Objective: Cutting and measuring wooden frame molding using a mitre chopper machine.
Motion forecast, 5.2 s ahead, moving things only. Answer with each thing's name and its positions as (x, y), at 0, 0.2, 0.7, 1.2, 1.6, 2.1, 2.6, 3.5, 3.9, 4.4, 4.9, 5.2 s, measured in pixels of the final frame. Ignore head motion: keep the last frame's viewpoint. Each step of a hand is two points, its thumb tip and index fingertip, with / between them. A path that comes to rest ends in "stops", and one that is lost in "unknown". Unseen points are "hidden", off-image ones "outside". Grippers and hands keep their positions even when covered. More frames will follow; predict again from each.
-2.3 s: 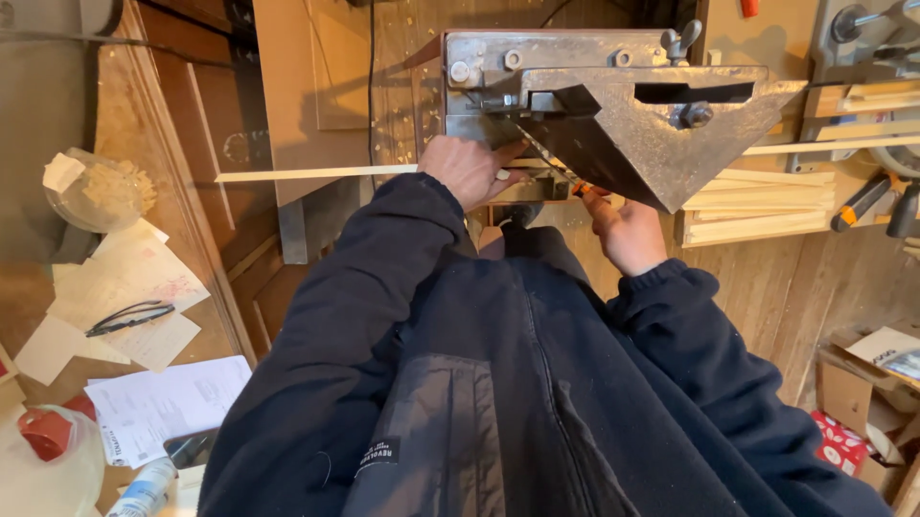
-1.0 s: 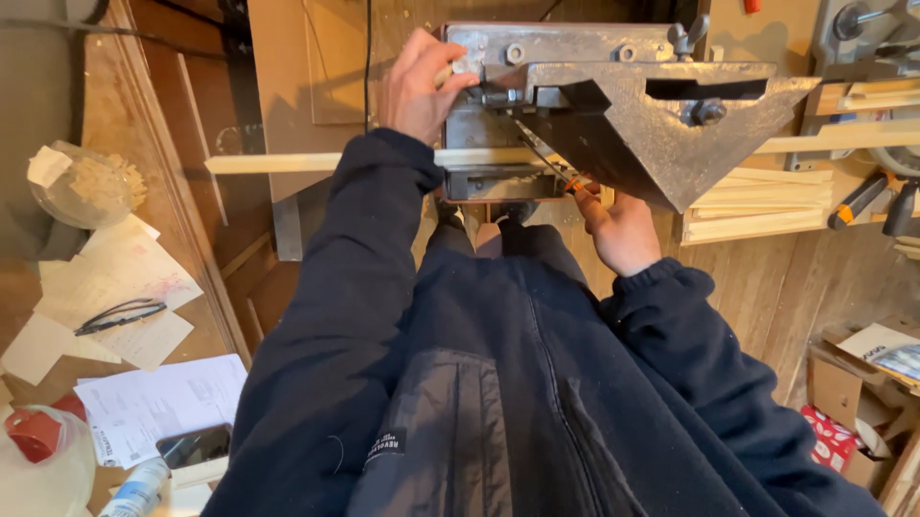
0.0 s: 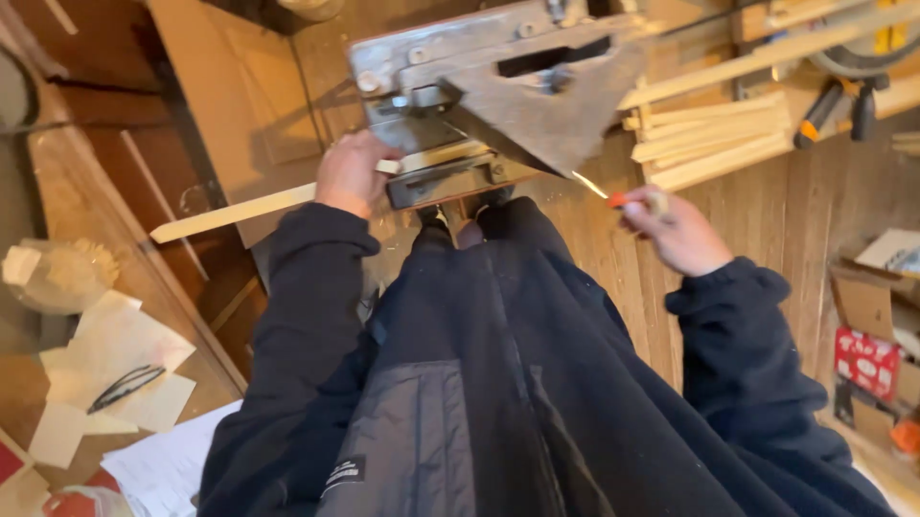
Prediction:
long wooden molding strip: (457, 151) (599, 119) (580, 127) (593, 126) (587, 128) (597, 127) (622, 117) (497, 141) (500, 138) (493, 144) (631, 115) (636, 114)
short mitred wooden molding piece: hidden hidden hidden hidden hidden hidden hidden (282, 271) (340, 266) (338, 209) (363, 177) (369, 177)
orange-handled screwdriver: (612, 200) (729, 185) (715, 79) outside hidden hidden hidden hidden hidden hidden hidden hidden
left hand: (389, 166)/(399, 157) (389, 172)/(396, 160) (413, 174)/(401, 150) (394, 187)/(401, 172) (394, 186)/(404, 171) (390, 179)/(404, 167) (450, 246)/(460, 230) (249, 252)/(234, 219) (333, 270)/(346, 247) (285, 225)/(289, 197) (320, 196)/(317, 189) (330, 196)/(327, 191)
right hand: (628, 207)/(622, 207) (737, 195)/(742, 189) (717, 14)/outside (675, 1)/outside (621, 126)/(617, 114) (628, 128)/(613, 107) (558, 155)/(533, 125) (554, 158)/(525, 121) (550, 161)/(536, 132) stops

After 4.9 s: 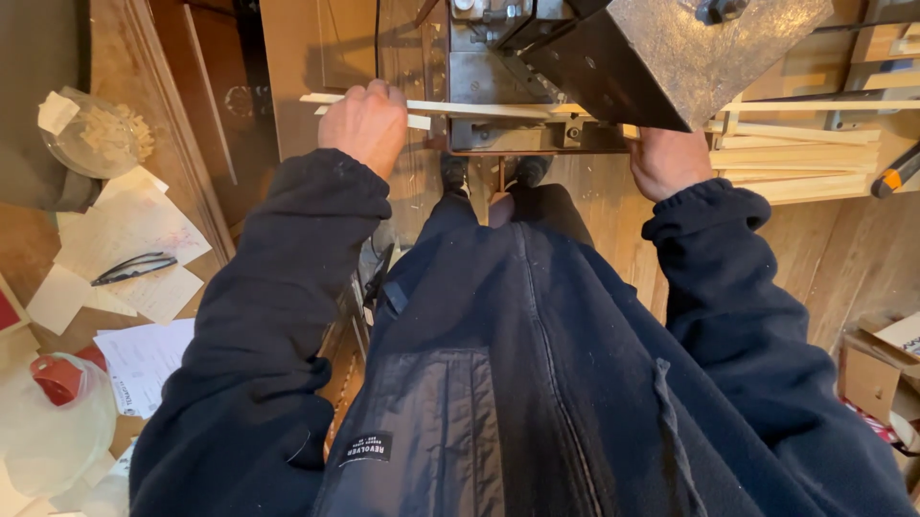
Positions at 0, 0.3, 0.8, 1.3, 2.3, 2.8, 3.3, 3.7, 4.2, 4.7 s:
long wooden molding strip: (736, 106) (742, 106) (745, 106) (569, 116) (583, 138) (596, 137) (626, 128) (577, 103) (564, 100) (565, 101)
short mitred wooden molding piece: (434, 106) (441, 108) (441, 109) (440, 110) (448, 121) (450, 117) (453, 112) (477, 105) (474, 103) (479, 97)
left hand: (386, 115)/(384, 108) (396, 119)/(394, 113) (401, 127)/(403, 117) (298, 133)/(292, 110) (338, 124)/(328, 108) (335, 123)/(324, 109) (344, 171)/(344, 160) (477, 78)/(478, 66) (454, 100)/(478, 92) (468, 91)/(482, 86)
right hand: (630, 142)/(627, 104) (627, 140)/(626, 105) (506, 165)/(494, 124) (483, 135)/(470, 108) (489, 147)/(476, 121) (497, 146)/(481, 116) (502, 145)/(491, 110) (501, 131)/(496, 107) (503, 131)/(498, 98) (505, 141)/(496, 100)

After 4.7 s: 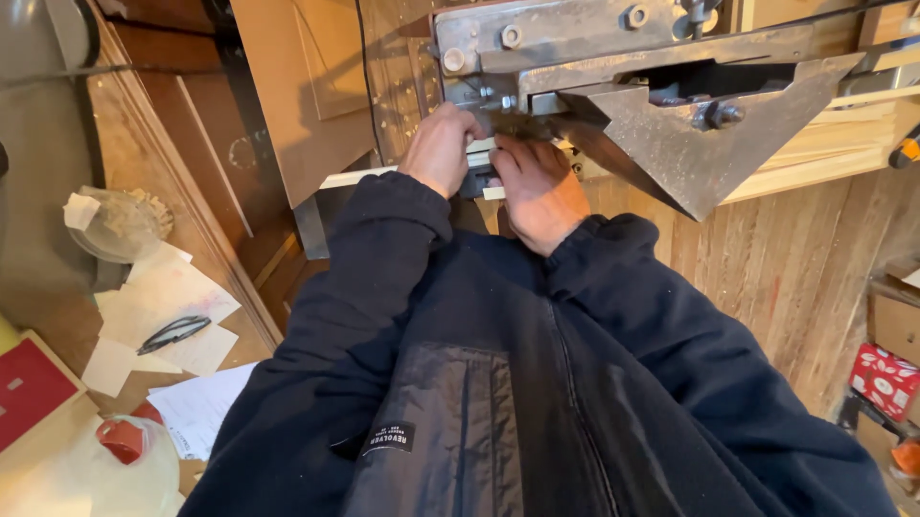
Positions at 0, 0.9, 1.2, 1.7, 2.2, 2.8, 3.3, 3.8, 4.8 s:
long wooden molding strip: (563, 144) (480, 163) (473, 158) hidden hidden hidden hidden hidden (514, 152)
short mitred wooden molding piece: (477, 148) (472, 150) (474, 143) (471, 158) (476, 153) (482, 149) (480, 146) (486, 148) (498, 151)
left hand: (465, 139)/(479, 132) (461, 146)/(466, 137) (454, 144)/(470, 131) (472, 157)/(476, 147) (473, 157)/(476, 147) (475, 156)/(478, 143) (473, 156)/(468, 146) (470, 161)/(467, 149) (482, 156)/(499, 141)
right hand: (509, 193)/(496, 156) (494, 182)/(499, 161) (491, 179)/(500, 159) (484, 172)/(493, 158) (491, 178)/(494, 164) (488, 184)/(484, 163) (484, 183)/(479, 161) (480, 182)/(473, 155) (555, 185)/(552, 167)

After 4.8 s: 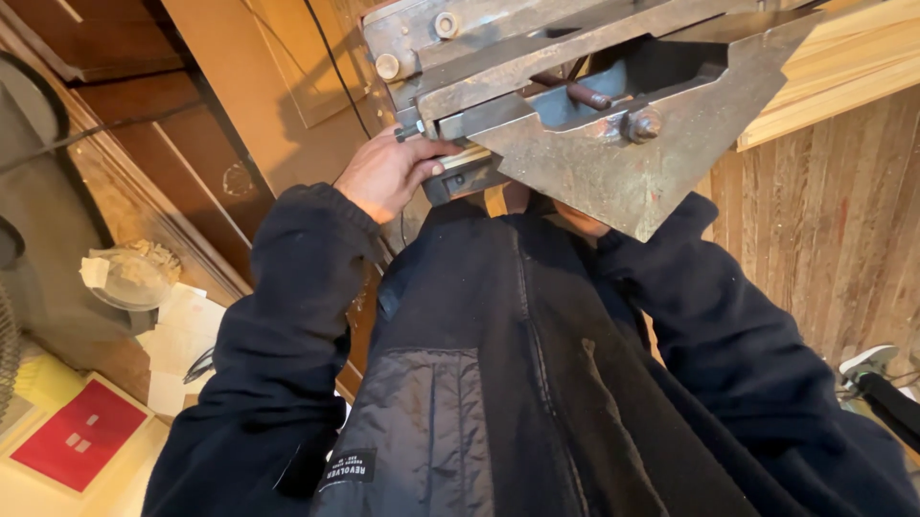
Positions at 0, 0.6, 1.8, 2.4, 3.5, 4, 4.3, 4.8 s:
long wooden molding strip: (471, 157) (467, 161) (465, 158) (470, 154) (535, 149) (566, 176) (570, 177) (562, 171)
short mitred wooden molding piece: (454, 158) (452, 159) (451, 158) (446, 161) (413, 176) stops
left hand: (437, 167)/(454, 147) (435, 168)/(450, 149) (433, 166)/(450, 148) (435, 167)/(451, 147) (300, 227)/(271, 199) (323, 207)/(306, 192) (321, 208)/(311, 193) (322, 198)/(313, 185)
right hand: (521, 184)/(515, 165) (522, 221)/(505, 194) (515, 183)/(502, 152) (479, 203)/(460, 152) (477, 196)/(456, 159) (490, 191)/(470, 167) stops

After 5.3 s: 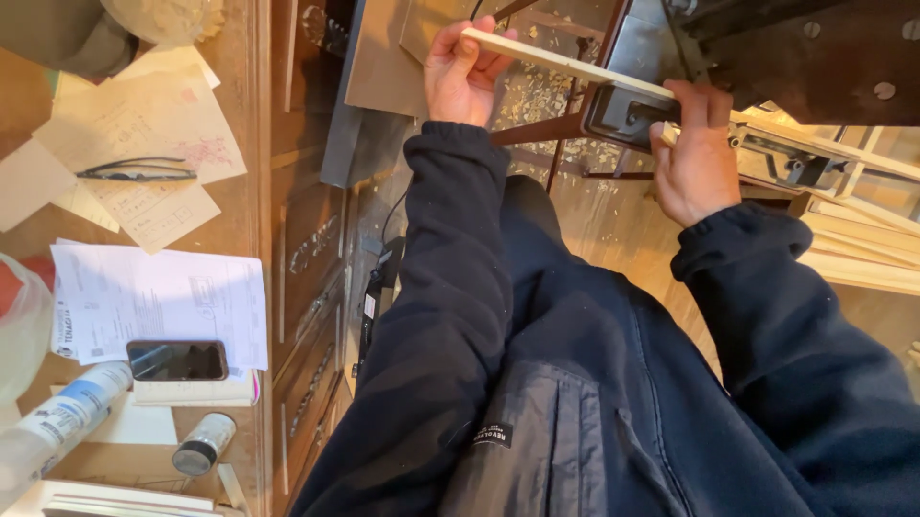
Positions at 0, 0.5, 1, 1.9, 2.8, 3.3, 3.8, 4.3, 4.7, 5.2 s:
long wooden molding strip: (783, 128) (760, 106) (509, 13) (523, 6) (540, 11) (535, 1) (600, 41) (652, 73) (655, 75) (645, 82)
short mitred wooden molding piece: (601, 75) (624, 75) (656, 75) (649, 67) (572, 28) (541, 1) (588, 32) (627, 58) (630, 60) (618, 65)
left hand: (466, 43)/(466, 28) (586, 37)/(608, 37) (667, 76)/(657, 74) (655, 85)/(646, 84) (678, 76)/(675, 76) (694, 67)/(687, 67) (683, 63)/(673, 62) outside outside outside
right hand: (660, 133)/(672, 84) (658, 139)/(683, 77) (662, 128)/(688, 70) (670, 119)/(675, 76) (676, 113)/(693, 74) (667, 120)/(687, 76) (670, 118)/(686, 73) (660, 121)/(687, 67) (662, 120)/(688, 68) (651, 130)/(673, 80)

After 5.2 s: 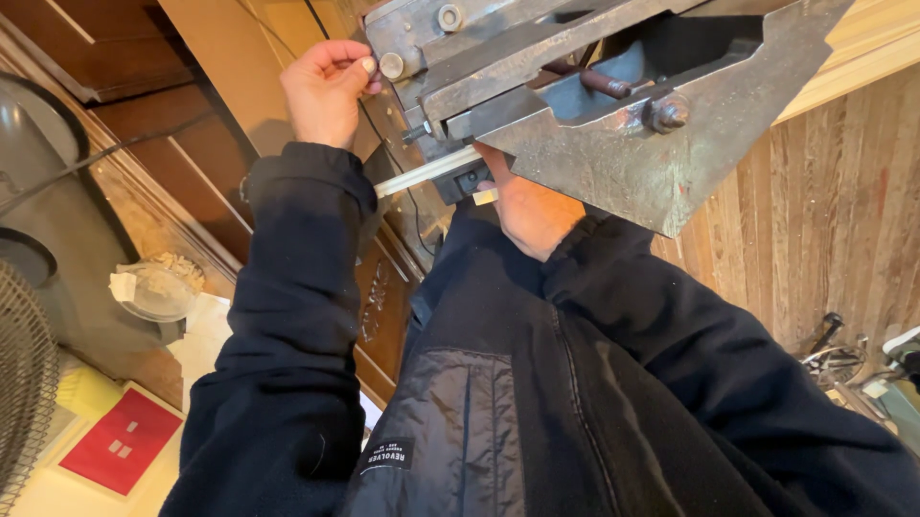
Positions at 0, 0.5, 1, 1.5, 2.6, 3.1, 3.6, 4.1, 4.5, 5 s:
long wooden molding strip: (460, 161) (459, 162) (458, 163) (458, 163) (460, 162) (464, 162) (465, 157) (495, 148) stops
short mitred wooden molding piece: (428, 168) (429, 168) (428, 170) (430, 170) (433, 168) (437, 169) (454, 158) (482, 147) stops
left hand: (366, 59)/(365, 51) (367, 61)/(368, 53) (368, 62)/(369, 53) (369, 63)/(370, 54) (395, 80)/(387, 51) (410, 77)/(391, 64) (437, 145)/(422, 143) (470, 155)/(470, 147) stops
right hand: (493, 189)/(481, 143) (491, 184)/(479, 138) (492, 181)/(479, 144) (492, 181)/(478, 143) (506, 190)/(483, 137) (500, 185)/(484, 135) (502, 186)/(482, 134) (556, 179)/(543, 136) (749, 66)/(733, 75) (725, 51)/(712, 46)

